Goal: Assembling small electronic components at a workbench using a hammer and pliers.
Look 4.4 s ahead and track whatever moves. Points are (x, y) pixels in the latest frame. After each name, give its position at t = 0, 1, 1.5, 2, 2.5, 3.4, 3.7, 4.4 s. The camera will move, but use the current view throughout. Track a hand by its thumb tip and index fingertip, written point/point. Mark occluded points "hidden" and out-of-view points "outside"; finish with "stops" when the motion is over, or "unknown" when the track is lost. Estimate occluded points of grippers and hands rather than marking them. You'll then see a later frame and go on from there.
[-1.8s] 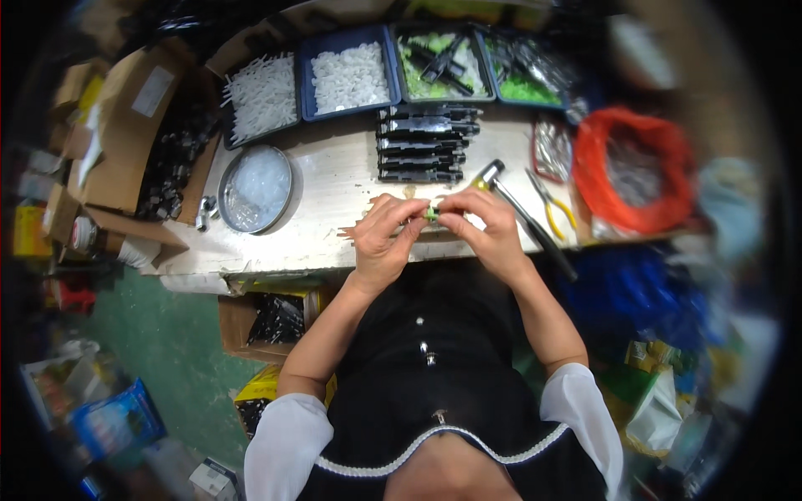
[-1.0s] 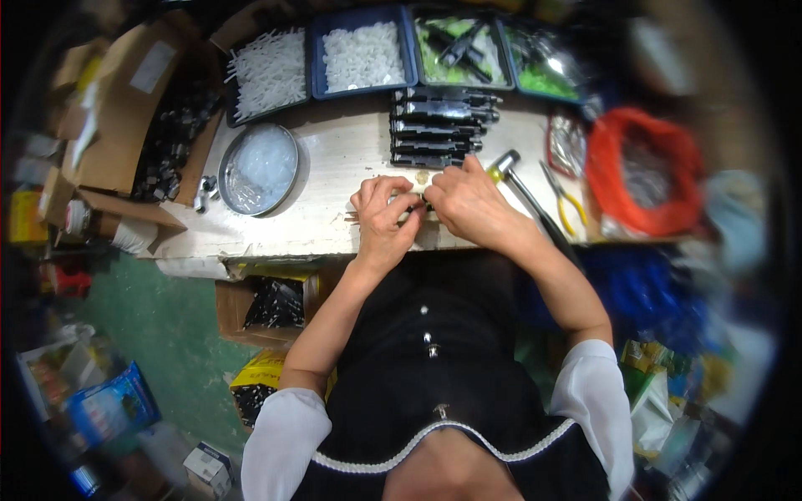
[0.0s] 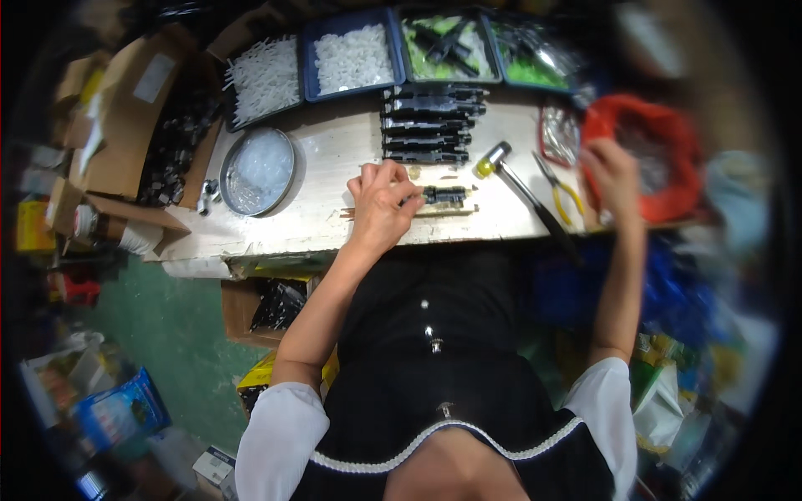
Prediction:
thin white plastic rod: hidden hidden (264, 60) (247, 72) (252, 163) (316, 193) (383, 192) (398, 193)
small grey plastic sleeve: hidden hidden hidden hidden (625, 141) (428, 193) (411, 194) (420, 194)
left hand: (417, 202)/(417, 194) (291, 74)/(290, 68) (270, 61)/(267, 55) (242, 68)/(242, 66) (255, 172)/(250, 163) (322, 198)/(319, 185) (375, 199)/(374, 188) (391, 202)/(392, 192)
right hand: (586, 154)/(588, 150) (617, 151)/(618, 146) (619, 163)/(621, 156) (623, 159)/(624, 151) (627, 147)/(630, 141) (440, 200)/(438, 186) (429, 204)/(426, 186) (437, 202)/(433, 185)

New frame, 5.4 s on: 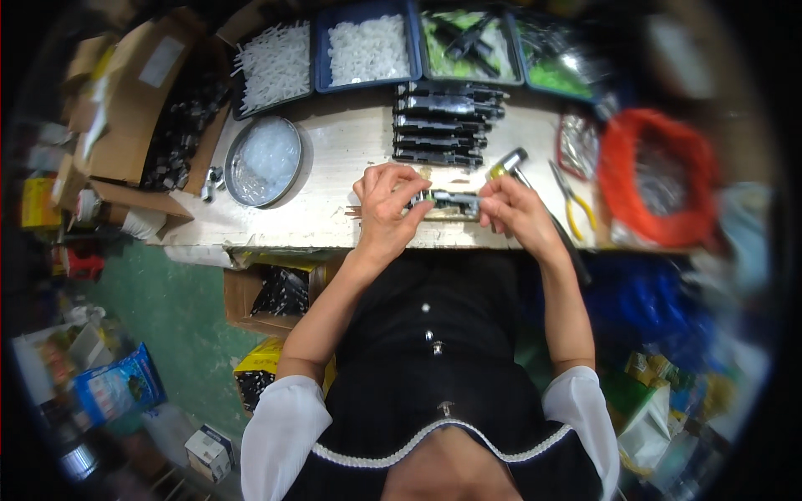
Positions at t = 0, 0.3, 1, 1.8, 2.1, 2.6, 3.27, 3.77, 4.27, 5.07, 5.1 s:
yellow-faced hammer with black handle: (549, 213) (549, 213) (549, 213) (549, 213) (549, 213) (549, 213) (549, 213) (549, 213) (538, 204) (525, 231) (527, 233)
black plastic housing half: (466, 40) (466, 40) (466, 40) (471, 42) (487, 26) (431, 187) (406, 194) (406, 196) (437, 196) stops
left hand: (427, 206)/(427, 187) (428, 206)/(426, 186) (427, 204)/(427, 201) (430, 206)/(430, 200) (430, 204)/(430, 192) (396, 213)/(392, 192) (398, 208)/(395, 182) (392, 209)/(399, 182) (397, 210)/(426, 199) stops
right hand: (483, 202)/(483, 203) (475, 201)/(476, 204) (473, 197)/(480, 196) (493, 47)/(476, 35) (481, 23)/(474, 5) (434, 203)/(433, 174) (416, 207)/(410, 185) (419, 207)/(413, 187) (533, 202)/(536, 186) (497, 219)/(504, 216) (497, 218)/(506, 215)

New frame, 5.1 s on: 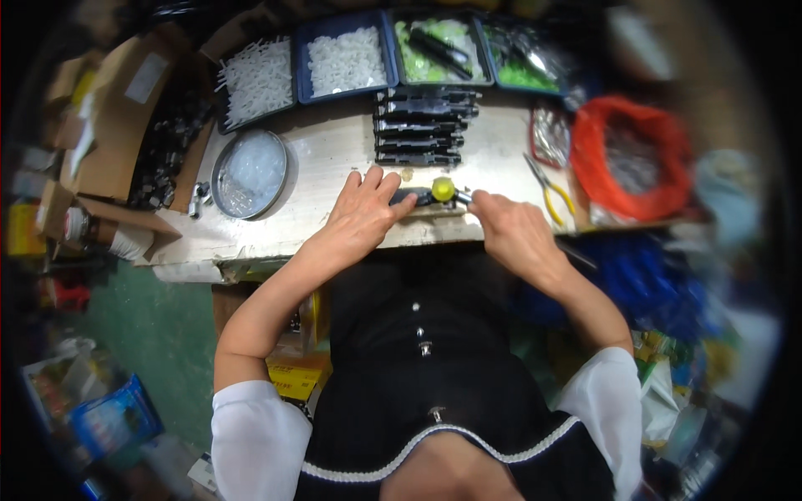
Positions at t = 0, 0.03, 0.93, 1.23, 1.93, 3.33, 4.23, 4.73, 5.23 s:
yellow-faced hammer with black handle: (508, 220) (510, 221) (473, 196) (459, 187) (513, 205) (523, 211) stops
black plastic housing half: (440, 46) (440, 46) (440, 46) (440, 46) (440, 46) (463, 40) (425, 195) (411, 202) (407, 199)
small silver motor: (194, 208) (194, 208) (194, 208) (194, 208) (194, 208) (193, 214) (239, 207) (386, 202) (383, 201)
left hand: (388, 214)/(414, 199) (388, 214)/(414, 200) (379, 205)/(388, 164) (403, 229)/(408, 202) (406, 207)/(415, 188) (195, 218)/(187, 212) (254, 211)/(241, 195) (387, 209)/(393, 189) (377, 201)/(375, 197)
right hand: (479, 212)/(486, 208) (480, 210)/(488, 207) (444, 181)/(450, 178) (432, 172)/(438, 171) (478, 187)/(479, 182) (453, 29)/(455, 30) (397, 220)/(379, 193) (420, 191)/(408, 187) (413, 193)/(405, 190)

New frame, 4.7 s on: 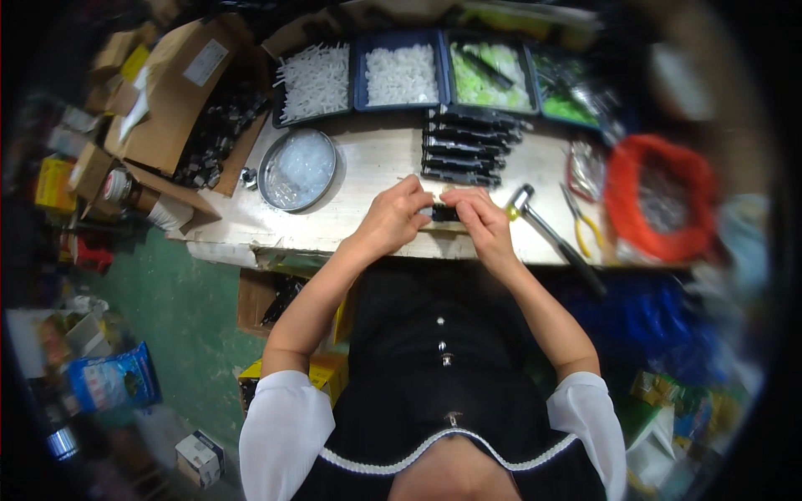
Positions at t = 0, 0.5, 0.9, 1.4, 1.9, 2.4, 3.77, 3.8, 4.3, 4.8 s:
small white gear: hidden hidden hidden hidden (399, 73) (423, 175) (448, 225) (447, 223) (447, 215) (435, 204)
left hand: (426, 219)/(434, 200) (418, 210)/(417, 206) (415, 173)/(413, 165) (421, 100)/(412, 89) (405, 79)/(406, 69) (419, 181)/(425, 167) (450, 233)/(455, 210) (449, 231)/(454, 210) (444, 221)/(447, 205) (429, 209)/(432, 195)
right hand: (459, 205)/(449, 200) (453, 206)/(446, 202) (510, 204)/(509, 197) (591, 187)/(592, 182) (595, 178)/(591, 172) (599, 170)/(598, 162) (461, 226)/(458, 218) (459, 224)/(457, 217) (454, 217)/(459, 212) (445, 209)/(446, 207)

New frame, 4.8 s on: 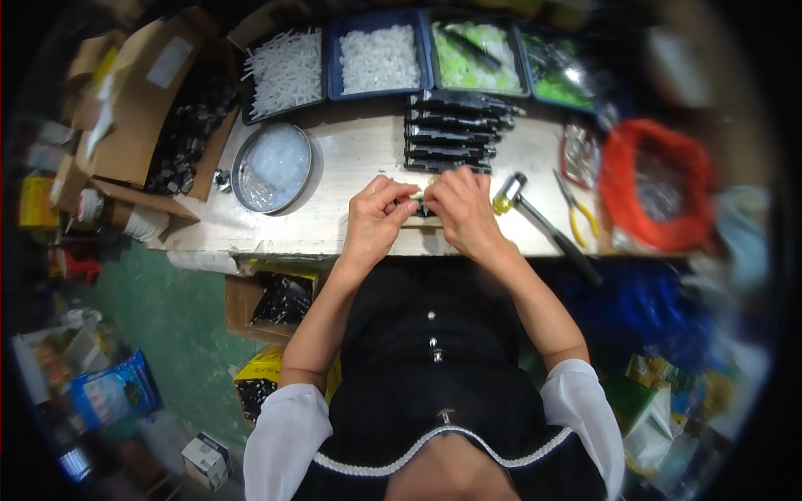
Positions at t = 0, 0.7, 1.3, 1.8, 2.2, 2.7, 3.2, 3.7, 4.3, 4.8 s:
small pale green gear: hidden hidden hidden hidden (444, 87) (439, 206) (435, 220) (437, 221) (438, 205) (434, 206)
thin metal pin: hidden hidden hidden hidden (562, 165) (445, 204) (442, 214) (435, 213) hidden hidden
left hand: (414, 204)/(417, 188) (415, 148)/(408, 138) (446, 60)/(450, 62) (446, 45)/(446, 47) (439, 76)/(450, 77) (433, 194)/(442, 194) (429, 226)/(438, 211) (429, 223)/(435, 214) (416, 208)/(414, 191) (429, 221)/(426, 198)
right hand: (432, 203)/(433, 200) (552, 177)/(554, 171) (579, 162)/(576, 159) (583, 161)/(581, 154) (566, 165)/(565, 158) (452, 212)/(451, 208) (452, 215)/(451, 211) (443, 217)/(443, 211) (455, 209)/(455, 203) (448, 209)/(446, 203)

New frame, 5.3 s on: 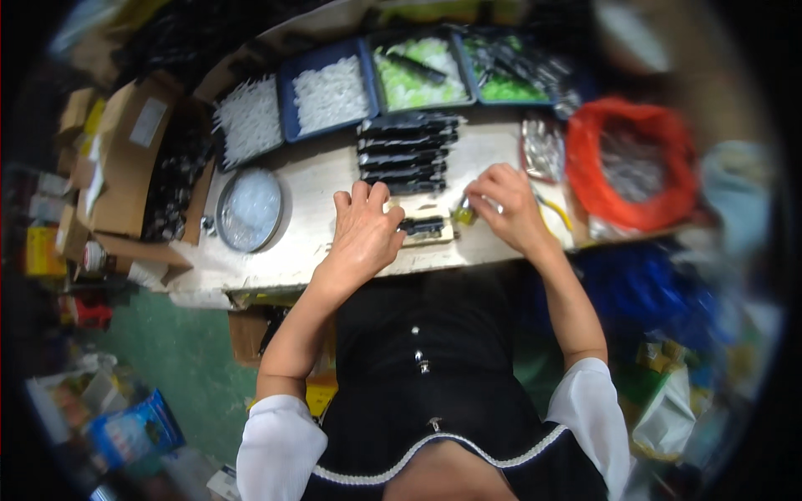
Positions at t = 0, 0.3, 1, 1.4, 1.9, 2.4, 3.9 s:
small green gear: hidden hidden hidden (473, 189) (424, 245) (407, 244) (410, 224)
thin metal pin: hidden hidden hidden (532, 161) (433, 229) (409, 237) hidden
left hand: (401, 232)/(398, 219) (492, 139)/(485, 132) (491, 77)/(494, 72) (468, 189)/(470, 179) (417, 249)/(426, 236) (402, 249)/(410, 237) (390, 236)/(389, 225)
right hand: (475, 200)/(473, 192) (547, 166)/(545, 163) (552, 157)/(547, 152) (542, 167)/(542, 163) (443, 233)/(447, 226) (416, 238)/(418, 232) (421, 229)/(422, 223)

